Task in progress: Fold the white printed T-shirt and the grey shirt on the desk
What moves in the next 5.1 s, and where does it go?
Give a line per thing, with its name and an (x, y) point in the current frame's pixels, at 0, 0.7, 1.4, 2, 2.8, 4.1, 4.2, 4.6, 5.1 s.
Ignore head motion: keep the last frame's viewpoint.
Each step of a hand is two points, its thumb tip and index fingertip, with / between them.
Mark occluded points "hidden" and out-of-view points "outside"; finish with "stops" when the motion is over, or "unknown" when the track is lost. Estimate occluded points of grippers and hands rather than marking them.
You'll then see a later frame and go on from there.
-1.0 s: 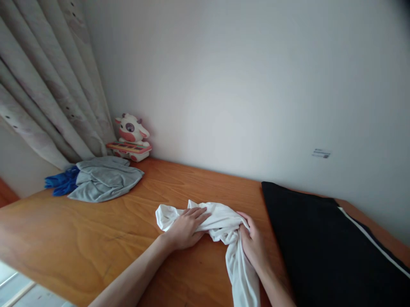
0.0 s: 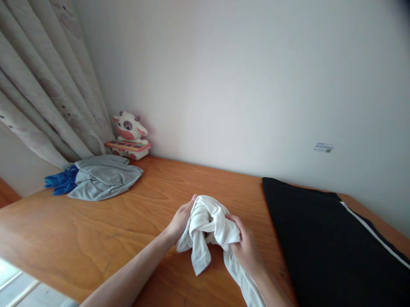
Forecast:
white printed T-shirt: (210, 227) (214, 221) (214, 225) (219, 220) (223, 234) stops
left hand: (199, 196)/(205, 209) (198, 195)/(200, 204) (195, 212)/(201, 203) (193, 203)/(190, 206) (189, 195)/(191, 198) (199, 215)/(200, 206) (202, 220)/(203, 210) (196, 206)/(192, 212) (204, 219)/(201, 222)
right hand: (229, 236)/(221, 218) (241, 214)/(244, 201) (233, 222)/(231, 214) (255, 213)/(263, 203) (243, 222)/(240, 219) (252, 209)/(251, 206) (251, 210)/(250, 205) (252, 209)/(249, 209) (259, 207)/(257, 206)

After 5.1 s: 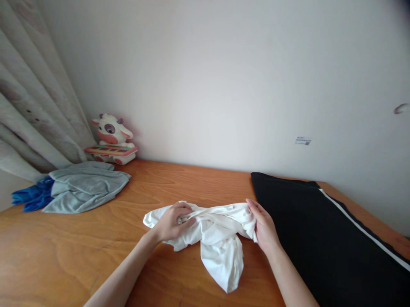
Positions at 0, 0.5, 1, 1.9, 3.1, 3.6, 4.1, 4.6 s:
white printed T-shirt: (213, 231) (208, 230) (209, 226) (209, 224) (205, 222) (205, 218) (204, 216) (211, 217)
left hand: (196, 219)/(194, 223) (180, 201)/(178, 207) (177, 201)/(178, 200) (176, 193)/(174, 187) (182, 207)/(185, 208) (203, 225)/(202, 218) (208, 233)/(217, 225) (186, 203)/(188, 205)
right hand: (248, 202)/(246, 201) (237, 233)/(227, 214) (244, 210)/(243, 206) (254, 199)/(251, 196) (232, 216)/(232, 215) (215, 219)/(214, 227) (223, 213)/(224, 219) (247, 206)/(242, 222)

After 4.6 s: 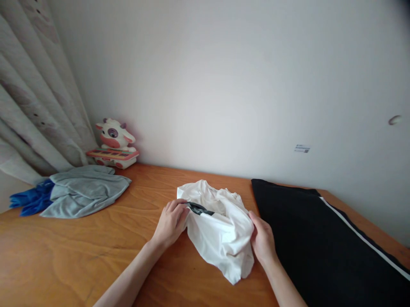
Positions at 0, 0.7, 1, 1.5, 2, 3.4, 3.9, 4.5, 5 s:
white printed T-shirt: (213, 224) (208, 221) (209, 224) (206, 231) (208, 235) (209, 235) (206, 236) (211, 233) (213, 240)
left hand: (187, 210)/(189, 212) (211, 252)/(220, 239) (204, 237)/(203, 250) (188, 206)/(191, 229) (208, 253)/(208, 255) (185, 213)/(184, 211) (187, 212)/(182, 214) (194, 245)/(200, 232) (196, 225)/(196, 236)
right hand: (249, 214)/(244, 230) (232, 223)/(229, 223) (243, 214)/(240, 215) (224, 225)/(225, 227) (232, 218)/(230, 226) (238, 222)/(239, 222) (212, 260)/(214, 240) unknown

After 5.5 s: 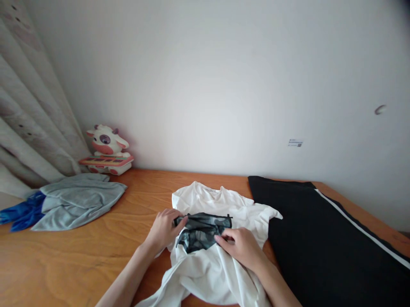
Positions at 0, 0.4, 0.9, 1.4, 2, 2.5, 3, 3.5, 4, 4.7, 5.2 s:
white printed T-shirt: (208, 243) (210, 248) (209, 251) (209, 254) (210, 254) (209, 253) (211, 265) (207, 242) (206, 241) (206, 242) (202, 238)
left hand: (186, 216)/(184, 222) (182, 216)/(181, 214) (172, 212)/(168, 220) (177, 213)/(172, 220) (169, 205)/(167, 206) (170, 206)/(175, 199) (162, 250)/(161, 253) (179, 214)/(180, 210) (171, 213)/(175, 207) (190, 230)/(184, 235) (187, 219)/(178, 229)
right hand: (216, 236)/(224, 249) (225, 224)/(225, 229) (234, 219)/(239, 232) (237, 219)/(243, 214) (252, 210)/(254, 218) (257, 206)/(249, 207) unknown

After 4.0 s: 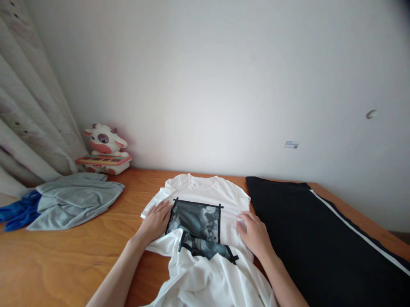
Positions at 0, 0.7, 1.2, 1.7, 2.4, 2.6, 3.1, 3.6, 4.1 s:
white printed T-shirt: (205, 240) (205, 242) (201, 237) (208, 223) (205, 219) (204, 221) (202, 219) stops
left hand: (170, 213)/(174, 207) (189, 229)/(183, 235) (186, 219)/(177, 229) (187, 258)/(199, 238) (182, 211)/(189, 212) unknown
right hand: (240, 221)/(237, 218) (239, 215)/(241, 217) (205, 275)/(215, 265) (233, 209)/(227, 214) (216, 243)/(222, 207) (223, 236)/(219, 221) (231, 213)/(226, 210) (247, 208)/(243, 200) (234, 225)/(232, 214)

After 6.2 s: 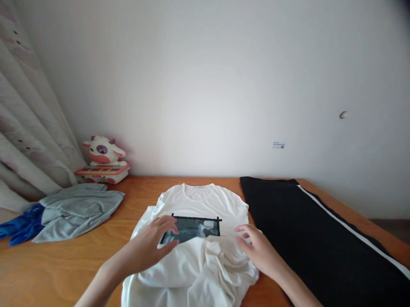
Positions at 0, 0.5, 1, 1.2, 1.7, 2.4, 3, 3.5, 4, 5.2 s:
white printed T-shirt: (193, 243) (196, 241) (193, 241) (193, 239) (194, 233) (194, 235) (194, 234) (194, 233) (195, 233) (194, 236)
left hand: (174, 241)/(177, 235) (183, 243)/(182, 224) (218, 213)/(219, 207) (231, 211)/(231, 204) (236, 217)/(232, 204) (238, 220)/(239, 210) (242, 226)/(242, 212) (246, 231)/(243, 212) (253, 243)/(248, 212) (227, 204)/(225, 199)
right hand: (238, 237)/(234, 233) (251, 225)/(254, 231) (254, 217)/(254, 223) (255, 214)/(252, 217) (249, 203)/(253, 203) (250, 210)/(251, 212) (251, 206)/(252, 208) (245, 210)/(247, 201) (253, 201)/(255, 193) (238, 231)/(237, 221)

